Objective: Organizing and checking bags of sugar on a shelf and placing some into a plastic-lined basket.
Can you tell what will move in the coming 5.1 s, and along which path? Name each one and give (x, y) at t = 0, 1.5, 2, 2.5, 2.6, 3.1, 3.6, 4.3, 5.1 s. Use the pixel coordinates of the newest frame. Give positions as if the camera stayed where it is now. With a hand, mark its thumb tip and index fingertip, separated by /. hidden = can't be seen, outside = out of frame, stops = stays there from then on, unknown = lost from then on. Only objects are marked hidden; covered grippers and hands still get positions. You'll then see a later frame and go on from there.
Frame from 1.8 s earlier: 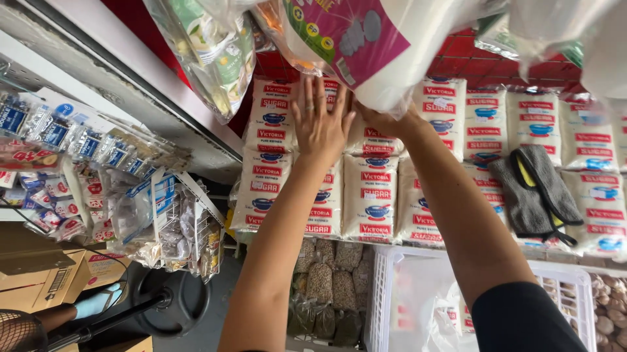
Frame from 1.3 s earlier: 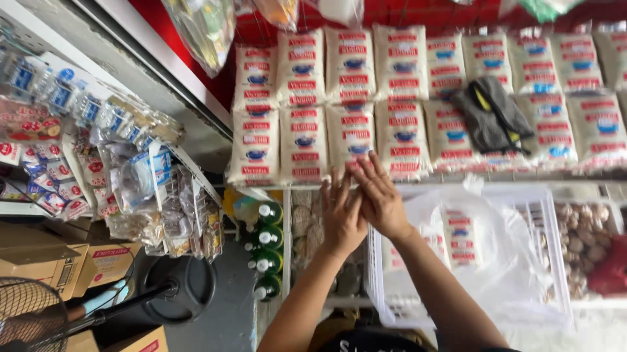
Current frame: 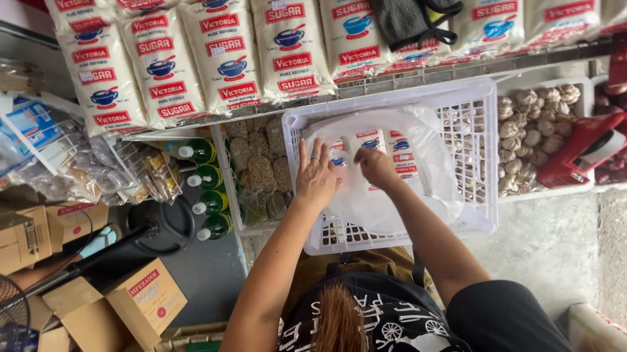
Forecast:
gray cloth with yellow lining: (413, 18) (413, 18) outside outside outside (283, 244) (374, 141) (357, 241) (283, 258)
white Victoria sugar bag: (369, 156) (376, 216) (313, 157) (277, 168) (286, 157) (349, 119) (329, 188) (355, 188) (270, 208)
translucent white plastic liner: (387, 171) (396, 195) stops
left hand: (339, 181)/(328, 160) (316, 144)/(326, 131) (267, 129)/(290, 107) (247, 155)/(276, 124) (248, 149)/(279, 122) (300, 138)/(321, 117) (313, 157)/(353, 140) (288, 199)/(307, 159) (234, 176)/(274, 156)
right hand: (362, 160)/(357, 158) (401, 227)/(413, 182) outside outside outside (303, 289)/(254, 274) (376, 147)/(373, 99) (395, 204)/(360, 161) (310, 257)/(302, 216)

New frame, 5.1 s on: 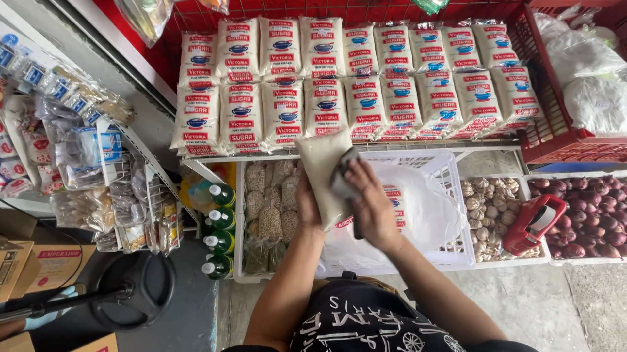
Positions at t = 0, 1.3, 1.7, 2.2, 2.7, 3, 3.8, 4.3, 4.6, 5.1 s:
gray cloth with yellow lining: (347, 186) (412, 69) stops
white Victoria sugar bag: (328, 179) (331, 179) (336, 191) (328, 170) (298, 209) (293, 205) (259, 130) (215, 101) (206, 75) (201, 47)
left hand: (302, 164)/(331, 153) (291, 182)/(319, 163) (305, 192)/(321, 176) (292, 209)/(307, 212) (298, 221)/(287, 216) (296, 213)/(277, 207) (182, 140)/(199, 130) (214, 114)/(207, 115) (197, 83)/(193, 90) (193, 44)/(177, 53)
right hand: (360, 193)/(358, 166) (349, 142)/(334, 133) (345, 196)/(334, 202) (338, 151)/(323, 156) (323, 170)/(304, 172) (311, 173)/(304, 173) (264, 131)/(249, 112) (245, 78)/(239, 68) (271, 111)/(251, 91) (268, 106)/(250, 89)

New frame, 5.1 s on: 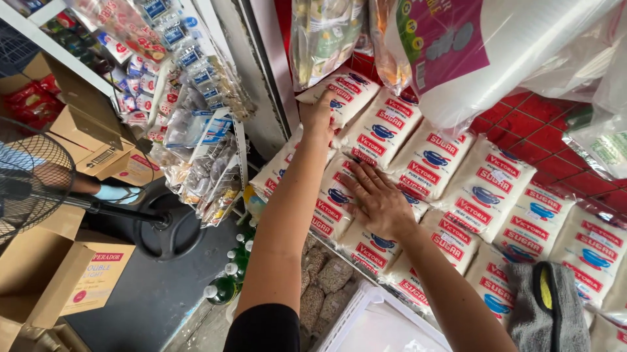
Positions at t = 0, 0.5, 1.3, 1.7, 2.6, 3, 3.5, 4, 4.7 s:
translucent white plastic liner: (387, 332) (387, 332) (387, 332) (387, 332) (387, 332) (387, 332) (387, 332) (387, 332) outside
left hand: (335, 89)/(318, 85) (331, 108)/(320, 103) (319, 121)/(296, 94) (346, 114)/(340, 90) (347, 121)/(341, 94) (347, 120)/(342, 94) (335, 232)/(316, 204) (335, 308)/(329, 279) (339, 346)/(336, 345)
right hand: (346, 204)/(345, 173) (345, 204)/(344, 173) (345, 205)/(343, 175) (345, 206)/(343, 176) (343, 205)/(341, 176) (344, 206)/(341, 175) (341, 202)/(339, 173) (344, 224)/(334, 204) (384, 346)/(379, 347)

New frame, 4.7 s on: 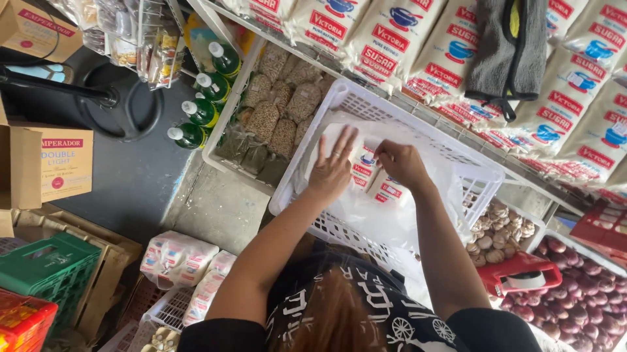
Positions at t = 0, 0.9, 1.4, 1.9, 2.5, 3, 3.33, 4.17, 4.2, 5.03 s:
gray cloth with yellow lining: (507, 47) (507, 47) (507, 47) (507, 47) (507, 47) (506, 17) (498, 14) (315, 166) (318, 165) (375, 189)
white Victoria sugar bag: (362, 168) (350, 183) (351, 181) (352, 177) (376, 170) (351, 142) (349, 132) (348, 120) (349, 120) (342, 167)
translucent white plastic liner: (377, 186) (375, 187) (381, 183) (384, 190) (404, 212) stops
left hand: (339, 171)/(336, 171) (308, 161)/(311, 153) (311, 162)/(312, 153) (313, 162)/(313, 164) (342, 110)/(369, 112) (331, 103)/(361, 101) (316, 104)/(347, 98) (312, 113)/(338, 110) (310, 104)/(346, 107) (306, 116)/(332, 119)
right hand: (381, 154)/(376, 157) (342, 159)/(348, 163) (332, 164)/(349, 166) (336, 185)/(347, 173) (390, 170)/(400, 141) (453, 15)/outside (483, 14)/outside (309, 189)/(295, 160) (313, 193)/(295, 168) (383, 135)/(350, 126)

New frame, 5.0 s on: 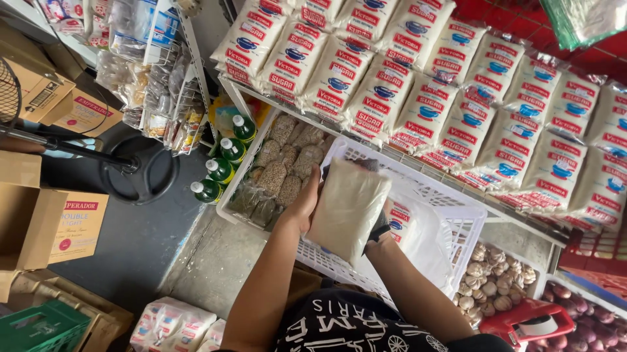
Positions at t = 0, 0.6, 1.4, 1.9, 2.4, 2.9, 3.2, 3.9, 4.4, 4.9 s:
gray cloth with yellow lining: (377, 227) (358, 174) (460, 115) (471, 108) stops
white Victoria sugar bag: (348, 209) (347, 189) (348, 150) (354, 176) (370, 146) (365, 152) (354, 149) (347, 150) (351, 136) (281, 53)
left hand: (318, 165)/(339, 169) (335, 159)/(349, 156) (322, 137)/(338, 130) (318, 140)/(358, 140) (345, 143)/(353, 124) (367, 155)/(356, 129) (355, 151)/(344, 132) (291, 137)/(316, 119) (333, 155)/(321, 138) (275, 73)/(256, 68)
right hand: (382, 183)/(354, 175) (356, 171)/(359, 145) (412, 124)/(428, 85) (367, 184)/(358, 179) (390, 131)/(380, 124) (382, 135)/(374, 129) (384, 133)/(376, 131) (395, 126)/(376, 125) (375, 99)/(375, 103) (343, 86)/(349, 60)

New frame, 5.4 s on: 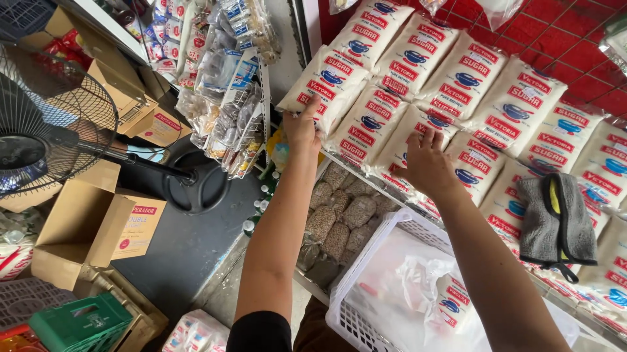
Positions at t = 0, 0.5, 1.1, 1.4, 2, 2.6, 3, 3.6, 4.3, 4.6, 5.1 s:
white Victoria sugar bag: hidden hidden hidden hidden hidden hidden (396, 282) (390, 294) (392, 295) (422, 298) (430, 280)
translucent white plastic liner: (421, 293) (421, 293) (421, 293) (421, 293) (421, 293) (421, 293) (404, 303) (413, 302) (411, 303) (415, 312) (433, 346)
left hand: (317, 96)/(298, 96) (319, 91)/(304, 95) (315, 102)/(294, 106) (344, 91)/(337, 64) (345, 102)/(339, 71) (445, 252)/(453, 248) (391, 304)/(399, 296) (360, 286)/(366, 285) (379, 274)/(389, 269) (396, 263)/(402, 268) (400, 279)/(406, 252)
right hand: (390, 175)/(415, 138) (388, 175)/(417, 133) (387, 173)/(416, 131) (386, 171)/(414, 130) (385, 172)/(415, 130) (454, 264)/(453, 253) (409, 310)/(402, 302) (393, 267)/(392, 261) (384, 314)/(383, 295) (428, 318)/(440, 299) (466, 271)/(468, 234)

